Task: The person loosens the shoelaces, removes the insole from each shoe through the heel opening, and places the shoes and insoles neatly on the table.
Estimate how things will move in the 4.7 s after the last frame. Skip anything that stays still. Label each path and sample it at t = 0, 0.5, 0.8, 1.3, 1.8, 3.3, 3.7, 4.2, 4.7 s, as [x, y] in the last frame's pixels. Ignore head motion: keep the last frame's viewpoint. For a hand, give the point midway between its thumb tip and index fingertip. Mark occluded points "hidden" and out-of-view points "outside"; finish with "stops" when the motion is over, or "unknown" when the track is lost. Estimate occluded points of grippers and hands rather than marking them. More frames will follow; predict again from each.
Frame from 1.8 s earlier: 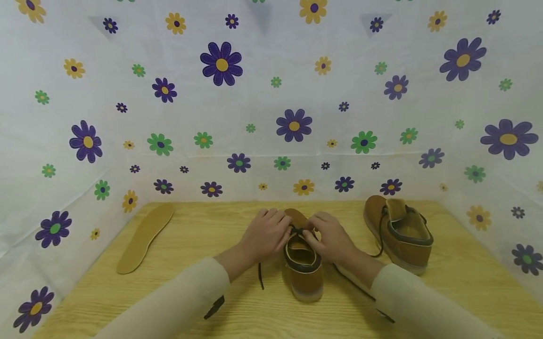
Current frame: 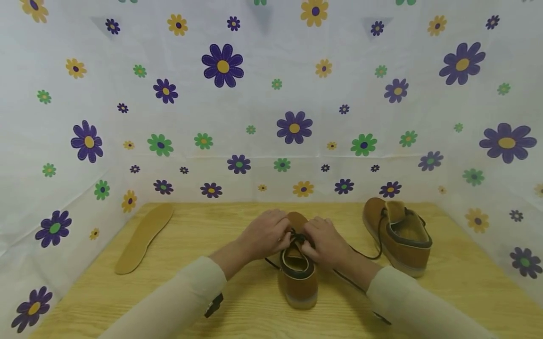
left hand: [278, 228] [274, 230] [272, 230] [268, 230] [263, 232] [231, 238] [222, 238] [231, 238] [269, 235]
right hand: [296, 237] [299, 234] [300, 233] [311, 233] [317, 233] [339, 235] [343, 238] [334, 234] [299, 237]

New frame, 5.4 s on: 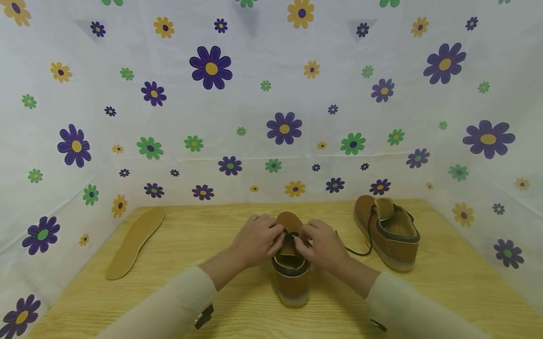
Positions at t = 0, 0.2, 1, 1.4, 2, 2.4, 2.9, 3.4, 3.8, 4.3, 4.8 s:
dark shoelace: [289, 234] [289, 234] [290, 231] [289, 273] stops
left hand: [273, 231] [269, 231] [266, 233] [285, 251] [291, 238] [284, 231] [271, 235] [263, 237] [258, 237] [261, 240] [263, 239]
right hand: [289, 236] [293, 235] [299, 233] [298, 233] [301, 240] [301, 244] [302, 240] [303, 233] [303, 235] [291, 234] [287, 239]

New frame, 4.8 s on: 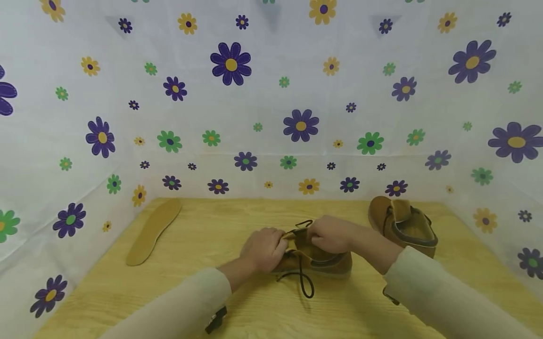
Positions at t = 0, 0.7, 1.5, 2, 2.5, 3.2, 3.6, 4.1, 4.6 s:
tan insole: hidden hidden hidden hidden hidden hidden [320, 251] [319, 242] [332, 234]
right hand: [301, 236] [304, 234] [301, 239] [302, 240] [302, 241] [303, 251] [302, 242] [312, 222] [331, 215]

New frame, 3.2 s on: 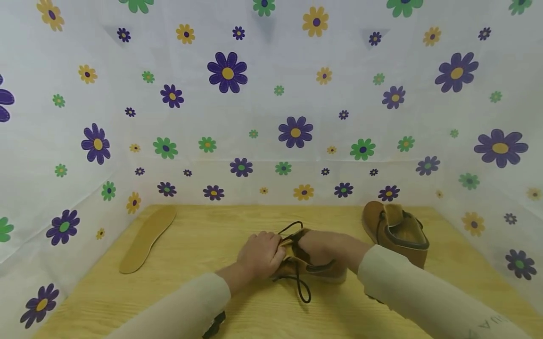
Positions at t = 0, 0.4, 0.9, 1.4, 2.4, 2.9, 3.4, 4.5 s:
tan insole: hidden [316, 255] [315, 245] [327, 237] [340, 204] [302, 217] [271, 225] [274, 230]
right hand: [299, 255] [297, 246] [307, 226] [326, 219] [340, 191] [304, 204] [276, 212] [301, 240]

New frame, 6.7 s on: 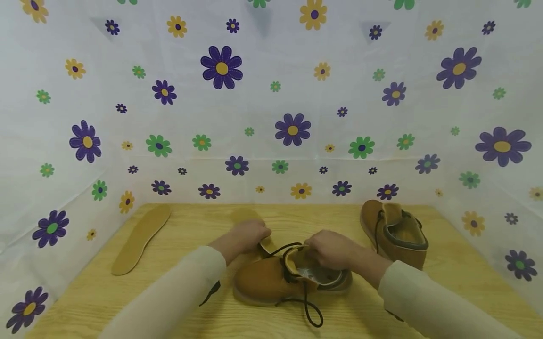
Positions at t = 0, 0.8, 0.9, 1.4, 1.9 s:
brown leather shoe: [293, 279] [293, 279] [293, 279] [306, 242] hidden
tan insole: [254, 233] [248, 233] [247, 233] [239, 236] hidden
left hand: [253, 235] [248, 239] [247, 239] [236, 243] unknown
right hand: [303, 247] [305, 248] [304, 248] [318, 221] unknown

